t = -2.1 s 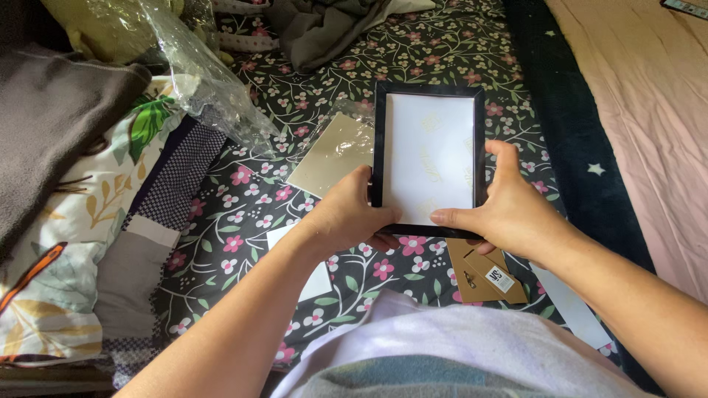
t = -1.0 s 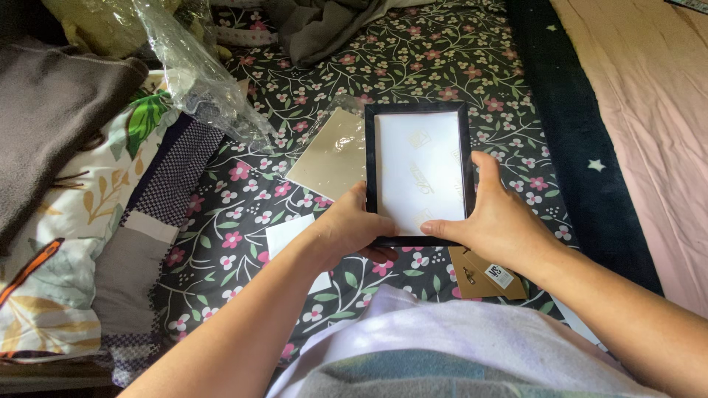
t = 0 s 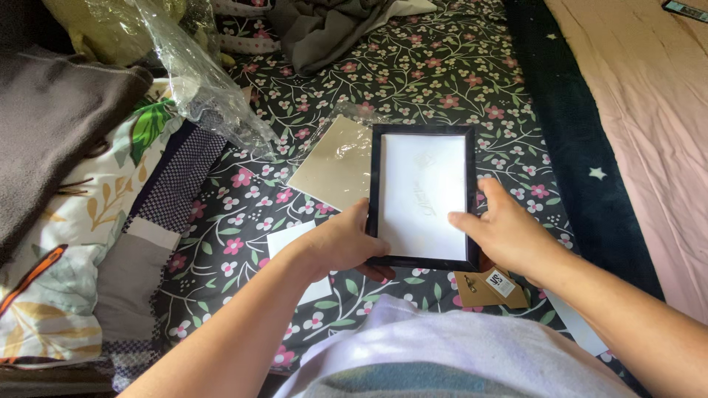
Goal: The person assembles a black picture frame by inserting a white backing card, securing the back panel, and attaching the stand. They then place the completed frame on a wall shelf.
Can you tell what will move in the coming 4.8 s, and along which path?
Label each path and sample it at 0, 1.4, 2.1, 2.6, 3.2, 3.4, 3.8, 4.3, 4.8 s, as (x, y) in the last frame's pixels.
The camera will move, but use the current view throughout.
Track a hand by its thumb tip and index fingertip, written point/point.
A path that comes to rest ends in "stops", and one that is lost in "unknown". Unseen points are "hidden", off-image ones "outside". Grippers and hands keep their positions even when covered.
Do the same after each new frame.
black picture frame: (424, 197) (398, 267) (398, 267) (398, 267) (398, 267) (398, 267) (398, 267) (386, 232) (255, 176)
4x6 sample photo insert: (301, 262) (313, 262) (357, 234) (382, 247) (389, 253) (390, 267) (394, 263) (385, 228) (263, 177)
left hand: (389, 246)/(389, 216) (302, 282)/(289, 285) (327, 245)/(326, 237) (340, 260)/(348, 247) (375, 257)/(369, 263) (384, 272)/(369, 272) (382, 267)/(358, 262) (372, 223)/(361, 227) (266, 196)/(288, 192)
right hand: (449, 215)/(463, 191) (434, 285)/(436, 269) (429, 256)/(422, 275) (422, 253)/(413, 246) (430, 233)/(432, 215) (430, 275)/(431, 270) (419, 271)/(433, 263) (403, 232)/(405, 233) (373, 164)/(351, 189)

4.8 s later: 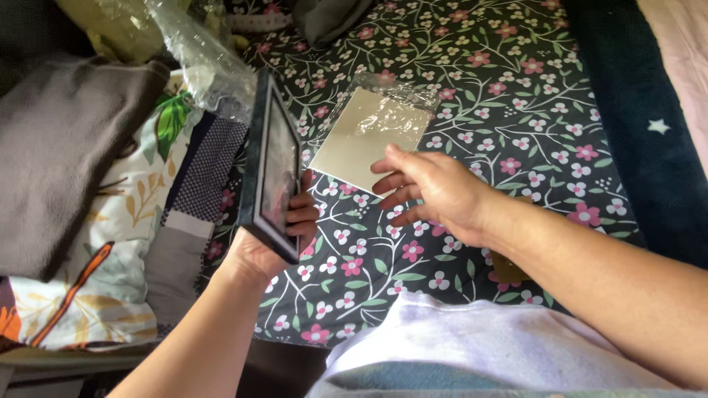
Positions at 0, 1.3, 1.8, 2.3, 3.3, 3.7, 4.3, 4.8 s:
black picture frame: (272, 166) (425, 182) (337, 200) (341, 165) (339, 183) (331, 172) (392, 185) (431, 224)
4x6 sample photo insert: (280, 166) (425, 184) hidden hidden hidden hidden (392, 186) (431, 225)
left hand: (285, 186)/(306, 180) (386, 167)/(381, 183) (329, 192)/(353, 220) (341, 164)/(352, 180) (339, 182)/(345, 206) (337, 180)/(349, 189) (373, 160)/(335, 164) (399, 177)/(374, 177)
right hand: (389, 147)/(369, 173) (450, 175)/(445, 164) (339, 173)/(334, 209) (353, 102)/(359, 129) (348, 132)/(351, 160) (332, 116)/(347, 139) (420, 162)/(422, 171) (464, 200)/(456, 208)

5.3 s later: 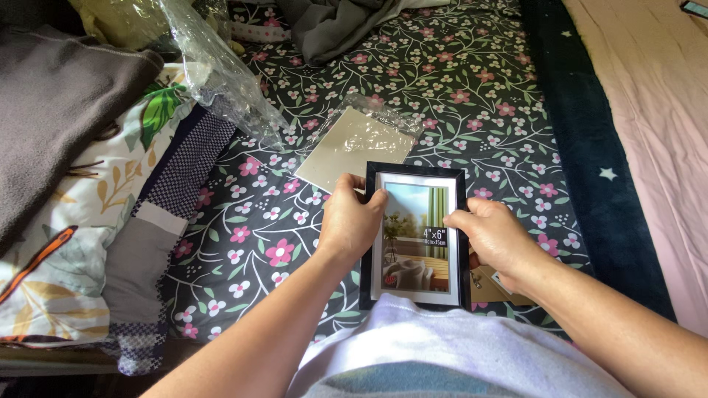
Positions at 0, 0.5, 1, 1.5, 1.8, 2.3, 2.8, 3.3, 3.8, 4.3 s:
black picture frame: (415, 238) (417, 233) (420, 226) (419, 225) (421, 222) (420, 220) (431, 225) (431, 227) stops
4x6 sample photo insert: (415, 238) (417, 234) (420, 226) (419, 228) (421, 224) (420, 221) (431, 226) (431, 230) stops
left hand: (384, 190)/(365, 190) (385, 188)/(366, 185) (390, 161)/(365, 178) (392, 163)/(371, 169) (391, 159)/(369, 162) (387, 151)/(365, 154) (388, 160)/(375, 162) (387, 166)/(366, 155) (394, 166)/(392, 157) (404, 165)/(392, 156)
right hand: (450, 218)/(443, 231) (443, 191)/(450, 198) (455, 182)/(457, 182) (455, 173)/(463, 189) (456, 169)/(462, 187) (460, 161)/(464, 182) (463, 162)/(457, 172) (462, 167)/(460, 155) (458, 170)/(457, 158) (451, 171)/(458, 156)

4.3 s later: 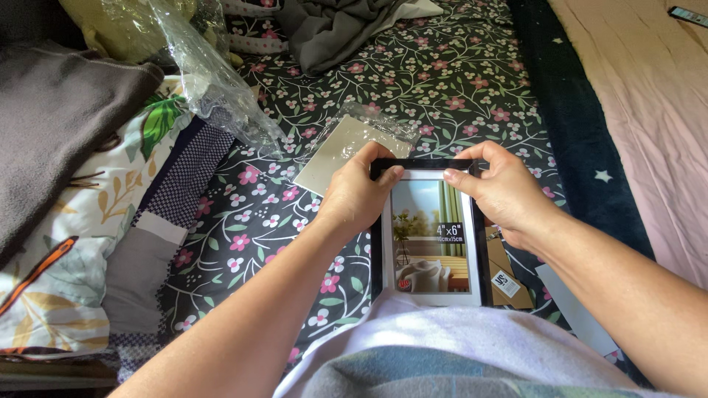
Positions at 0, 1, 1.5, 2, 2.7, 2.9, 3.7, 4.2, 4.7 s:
black picture frame: (430, 234) (453, 217) (446, 210) (422, 201) (416, 189) (414, 190) (416, 189) (425, 191) (421, 194)
4x6 sample photo insert: (430, 235) (453, 215) (446, 209) (422, 200) (415, 188) (413, 189) (416, 188) (424, 190) (420, 193)
left hand: (401, 170)/(388, 161) (344, 92)/(312, 84) (389, 162)/(359, 178) (389, 219)/(385, 211) (392, 224)/(377, 201) (388, 228)/(379, 204) (386, 237)/(373, 195) (401, 239)/(381, 198) (390, 237)/(379, 197)
right hand: (447, 175)/(454, 161) (469, 157)/(476, 146) (472, 153)/(477, 144) (448, 177)/(465, 172) (446, 228)/(440, 222) (444, 229)/(442, 218) (439, 231)/(448, 216) (433, 240)/(462, 217) (441, 224)/(449, 217)

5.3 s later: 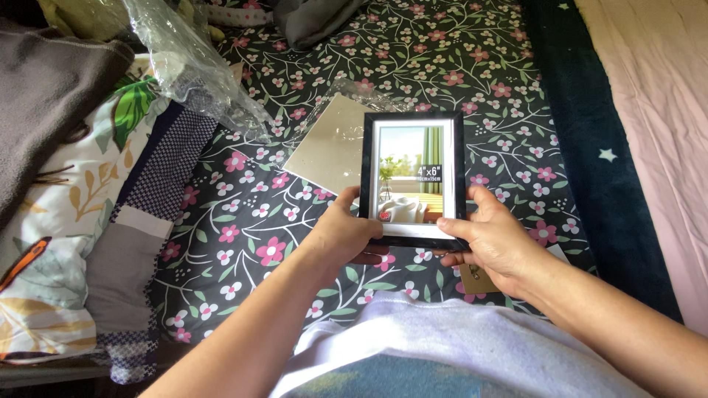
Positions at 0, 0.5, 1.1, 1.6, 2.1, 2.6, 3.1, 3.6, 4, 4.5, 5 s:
black picture frame: (413, 181) (402, 172) (415, 171) (413, 167) (424, 169) (431, 168) (415, 170) (436, 192) (414, 221) (420, 225) (422, 224)
4x6 sample photo insert: (412, 179) (401, 170) (415, 170) (414, 167) (424, 168) (430, 167) (416, 170) (437, 192) (415, 222) (420, 225) (422, 224)
left hand: (377, 229)/(367, 195) (375, 220)/(369, 191) (385, 219)/(374, 186) (386, 215)/(376, 181) (387, 216)/(387, 181) (390, 218)/(390, 181) (381, 215)/(383, 184) (388, 235)/(391, 203) (382, 189)/(353, 190) (379, 190)/(356, 193) (383, 192)/(359, 189)
right hand: (437, 217)/(443, 201) (443, 215)/(463, 164) (427, 252)/(429, 233) (430, 247)/(432, 231) (439, 244)/(414, 233) (436, 244)/(410, 233) (425, 235)/(409, 212) (467, 153)/(476, 112) (445, 184)/(455, 145) (457, 167)/(456, 146) (454, 166)/(457, 146)

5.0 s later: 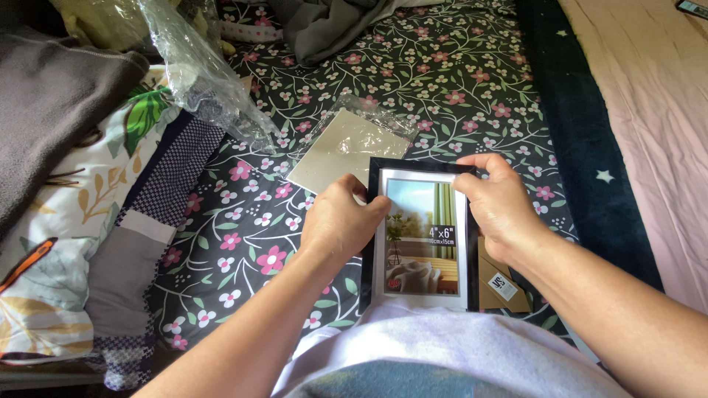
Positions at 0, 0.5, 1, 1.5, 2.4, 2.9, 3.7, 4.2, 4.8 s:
black picture frame: (421, 237) (420, 238) (421, 238) (417, 225) (413, 199) (397, 256) (398, 268) stops
4x6 sample photo insert: (421, 237) (420, 238) (420, 239) (416, 224) (412, 199) (397, 256) (397, 268) hidden hidden
brown back panel with stand: (500, 280) (500, 280) (500, 280) (500, 280) (500, 280) (500, 280) (479, 262) (397, 264) (389, 266)
left hand: (385, 204)/(361, 200) (382, 175)/(362, 211) (379, 171)/(368, 200) (378, 170)/(364, 189) (380, 219)/(371, 210) (376, 274)/(359, 264) (368, 278)/(356, 274) (373, 281)/(364, 277) (370, 299)/(359, 271)
right hand: (454, 181)/(457, 163) (452, 174)/(451, 160) (448, 177)/(452, 159) (450, 167)/(454, 151) (449, 201)/(441, 192) (425, 277)/(439, 246) (491, 300)/(503, 282) (413, 304)/(424, 280) (403, 305)/(419, 285)

